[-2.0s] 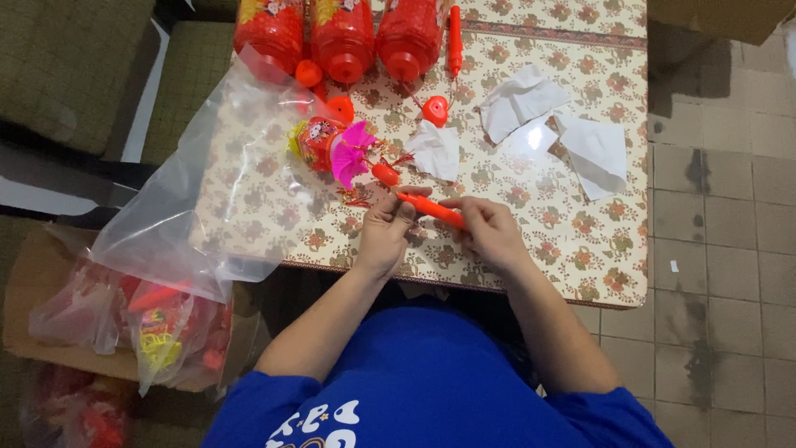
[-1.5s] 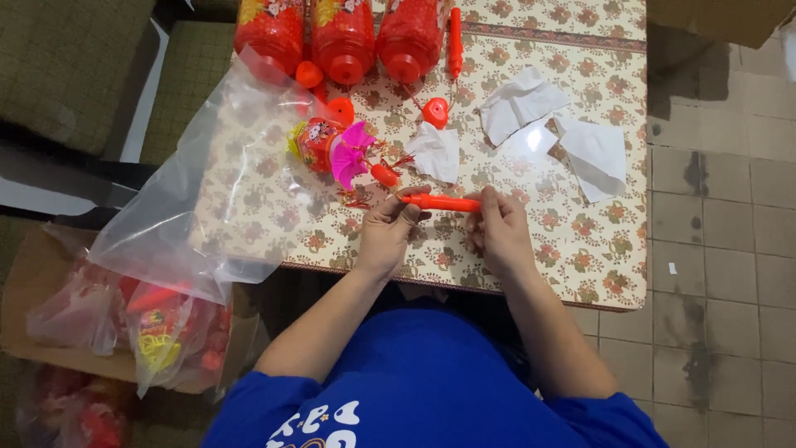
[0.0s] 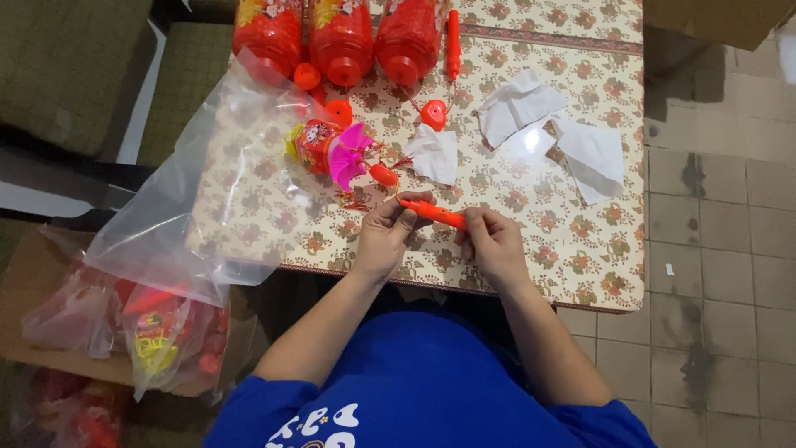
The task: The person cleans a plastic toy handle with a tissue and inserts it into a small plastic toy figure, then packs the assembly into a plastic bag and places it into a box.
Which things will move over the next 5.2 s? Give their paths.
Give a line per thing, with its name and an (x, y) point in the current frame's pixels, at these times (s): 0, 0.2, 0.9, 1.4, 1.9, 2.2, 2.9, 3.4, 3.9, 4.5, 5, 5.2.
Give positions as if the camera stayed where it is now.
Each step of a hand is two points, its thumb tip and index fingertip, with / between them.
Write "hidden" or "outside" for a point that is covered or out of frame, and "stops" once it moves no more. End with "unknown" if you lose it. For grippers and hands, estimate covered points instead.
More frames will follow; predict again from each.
orange-red plastic handle tube: (443, 215) (449, 217) (435, 214) (485, 206) (463, 200) (433, 210) (424, 204) (410, 201) stops
small orange-red handle cap: (408, 204) (408, 203) (408, 200) (430, 208) (428, 212) (427, 214) (424, 220) stops
white and blue battery: hidden hidden hidden hidden hidden hidden hidden (469, 185) (480, 155) (470, 163) stops
white and blue battery: hidden hidden hidden hidden hidden hidden (474, 206) (509, 187) (512, 177) (516, 166) (504, 169) (501, 168)
left hand: (415, 211)/(419, 195) (415, 207)/(420, 192) (415, 207)/(421, 195) (444, 214)/(432, 213) (426, 222)/(407, 194) (431, 221)/(425, 204) (412, 214)/(410, 194) (389, 208)/(393, 191) (398, 207)/(401, 193) stops
right hand: (470, 209)/(456, 220) (458, 225)/(459, 215) (448, 221)/(441, 214) (485, 206)/(477, 191) (464, 202)/(478, 183) (473, 194)/(453, 193) (464, 200)/(465, 193) (490, 181)/(505, 172) (480, 150)/(476, 124) (500, 164)/(507, 166) (493, 173)/(500, 163) (492, 175)/(499, 162)

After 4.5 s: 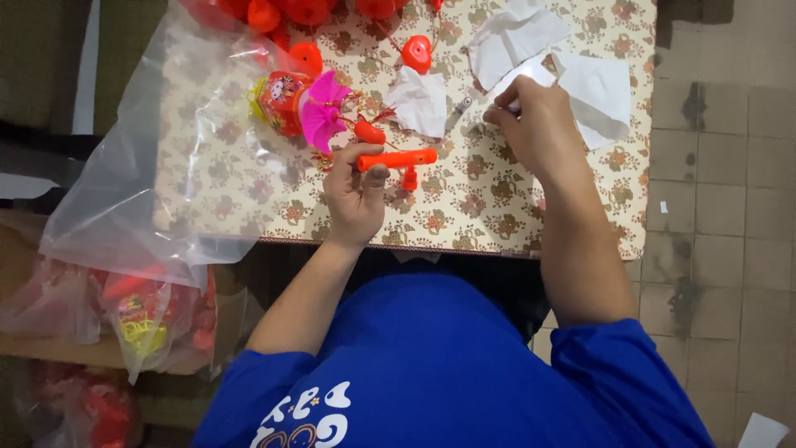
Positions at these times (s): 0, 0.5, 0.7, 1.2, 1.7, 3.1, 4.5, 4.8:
orange-red plastic handle tube: (397, 159) (395, 159) (394, 159) (396, 160) (407, 156) (431, 177) (438, 180) (438, 178)
small orange-red handle cap: (409, 179) (409, 179) (409, 179) (409, 179) (409, 179) (394, 149) stops
white and blue battery: (510, 111) (497, 115) stops
left hand: (379, 169)/(380, 151) (376, 168)/(377, 150) (376, 166)/(377, 151) (376, 168)/(377, 151) (397, 176)/(382, 162) (408, 157)/(410, 147) (413, 163)/(412, 145) (408, 164)/(407, 146)
right hand: (492, 109)/(500, 111) (484, 120)/(492, 108) (483, 122)/(491, 107) (484, 124)/(491, 103) (460, 155)/(468, 142) (419, 186)/(421, 160) (428, 188)/(440, 174) (427, 185)/(442, 170)

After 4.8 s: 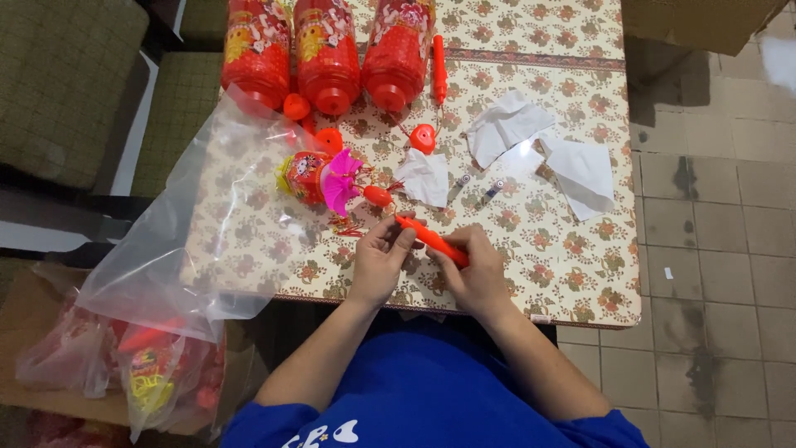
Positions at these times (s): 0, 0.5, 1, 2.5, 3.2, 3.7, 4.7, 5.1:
orange-red plastic handle tube: (442, 245) (438, 242) (432, 241) (428, 244) (450, 241) (426, 221) (450, 212) (447, 205)
red toy lantern with pink frill: (318, 178) (318, 178) (318, 178) (318, 178) (344, 196) (394, 232) (408, 237) (420, 249)
small orange-red handle cap: (405, 221) (403, 221) (405, 226) (409, 228) (446, 212) (431, 199) (457, 194) (451, 193)
clear plastic bag: (198, 230) (198, 230) (198, 230) (198, 230) (198, 230) (198, 230) (192, 269) (267, 235)
left hand: (415, 233)/(414, 216) (413, 232)/(413, 217) (414, 234)/(413, 219) (424, 236)/(423, 231) (361, 224)/(342, 166) (412, 250)/(378, 211) (266, 283)/(280, 261) (333, 286)/(344, 284)
right hand: (431, 251)/(445, 238) (433, 249)/(442, 227) (440, 247)/(437, 244) (434, 250)/(427, 237) (450, 235)/(440, 222) (383, 260)/(418, 193) (410, 238)/(428, 202) (444, 237)/(410, 209)

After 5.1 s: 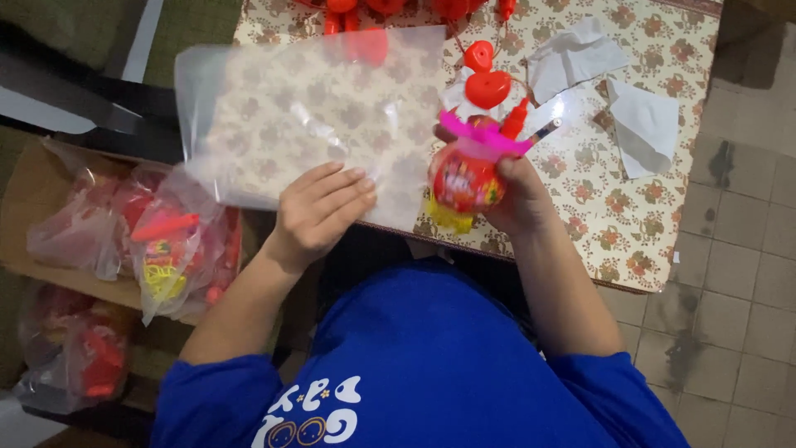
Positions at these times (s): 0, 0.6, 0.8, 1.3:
orange-red plastic handle tube: (511, 127) (497, 137) (515, 135) (535, 138)
red toy lantern with pink frill: (468, 174) (456, 183) (465, 174) (479, 162)
small orange-red handle cap: (520, 112) (503, 121) (523, 120) (548, 122)
clear plastic bag: (311, 124) (297, 114) stops
left hand: (369, 198)/(381, 199) (406, 202)/(405, 165) (421, 198)/(411, 151) (402, 161)/(392, 169)
right hand: (502, 161)/(465, 127) (468, 172)/(456, 148) (474, 166)/(469, 139) (490, 158)/(493, 126)

